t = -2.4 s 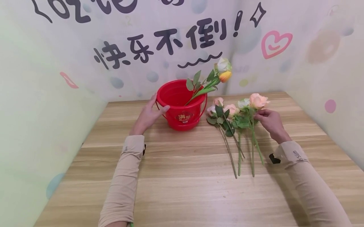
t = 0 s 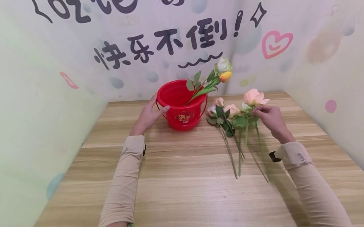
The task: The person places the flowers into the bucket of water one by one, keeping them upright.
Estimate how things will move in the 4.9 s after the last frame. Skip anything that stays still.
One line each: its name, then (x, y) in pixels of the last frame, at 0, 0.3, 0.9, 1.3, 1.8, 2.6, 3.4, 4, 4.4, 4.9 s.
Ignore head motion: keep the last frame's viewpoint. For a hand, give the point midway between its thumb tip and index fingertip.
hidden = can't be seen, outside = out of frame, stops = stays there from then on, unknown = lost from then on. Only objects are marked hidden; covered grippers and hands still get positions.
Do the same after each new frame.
large peach rose: (251, 118) (258, 119) (259, 115) (261, 108) (264, 106) (264, 106) (257, 107) (252, 103) (244, 98) (238, 89)
right hand: (251, 112) (252, 111) (255, 106) (261, 98) (262, 95) (260, 96) (256, 98) (254, 93) (248, 87) (243, 81)

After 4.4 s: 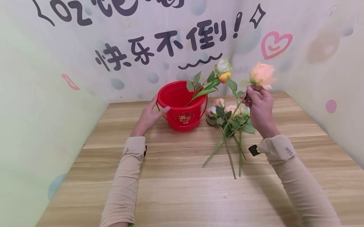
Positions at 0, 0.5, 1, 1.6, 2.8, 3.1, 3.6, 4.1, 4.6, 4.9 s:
large peach rose: (244, 98) (238, 89) (235, 88) (233, 82) (221, 89) (218, 91) (214, 93) (209, 95) (205, 95) (205, 95)
right hand: (247, 88) (243, 81) (241, 79) (242, 74) (229, 82) (225, 83) (220, 86) (211, 90) (207, 93) (206, 94)

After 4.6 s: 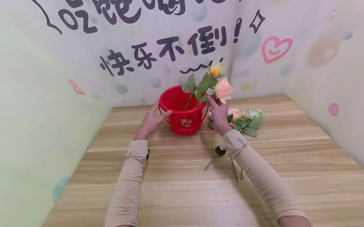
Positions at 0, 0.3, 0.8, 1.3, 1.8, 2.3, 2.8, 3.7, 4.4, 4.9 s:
pale green rose: (239, 129) (239, 129) (239, 129) (239, 129) (239, 129) (239, 129) (239, 129) (238, 131) (240, 129) (242, 122)
right hand: (208, 96) (207, 98) (208, 103) (220, 107) (233, 112) (238, 121) (239, 129) (236, 132) (238, 130) (239, 123)

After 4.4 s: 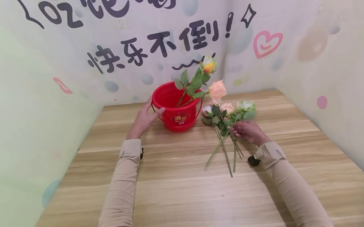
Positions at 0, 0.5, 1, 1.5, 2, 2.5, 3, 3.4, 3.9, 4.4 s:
pale green rose: (234, 125) (236, 117) (239, 111) (239, 106) (231, 103) (219, 99) (217, 93) (222, 90) (224, 89) (224, 88)
right hand: (231, 126) (233, 119) (236, 112) (237, 106) (228, 103) (216, 100) (216, 93) (220, 90) (224, 87) (220, 88)

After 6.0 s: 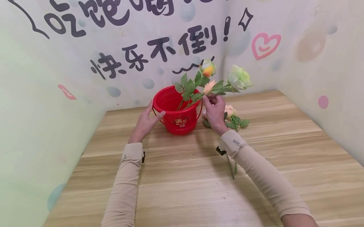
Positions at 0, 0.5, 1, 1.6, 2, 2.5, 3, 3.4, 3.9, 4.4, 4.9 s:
pale green rose: (210, 93) (207, 95) (204, 96) stops
right hand: (204, 96) (200, 98) (197, 100) (196, 101) (196, 102) (201, 105) (222, 111) (231, 119) (229, 124) (227, 124) (225, 124)

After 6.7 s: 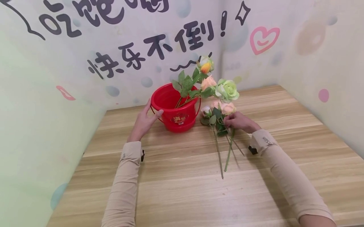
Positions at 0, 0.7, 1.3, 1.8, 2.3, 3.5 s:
pink rosebud with dark leaves: (224, 119) (230, 116) (239, 104) (244, 96) (236, 94) (204, 90)
right hand: (223, 124) (229, 117) (238, 104) (246, 95) (236, 95) (205, 89)

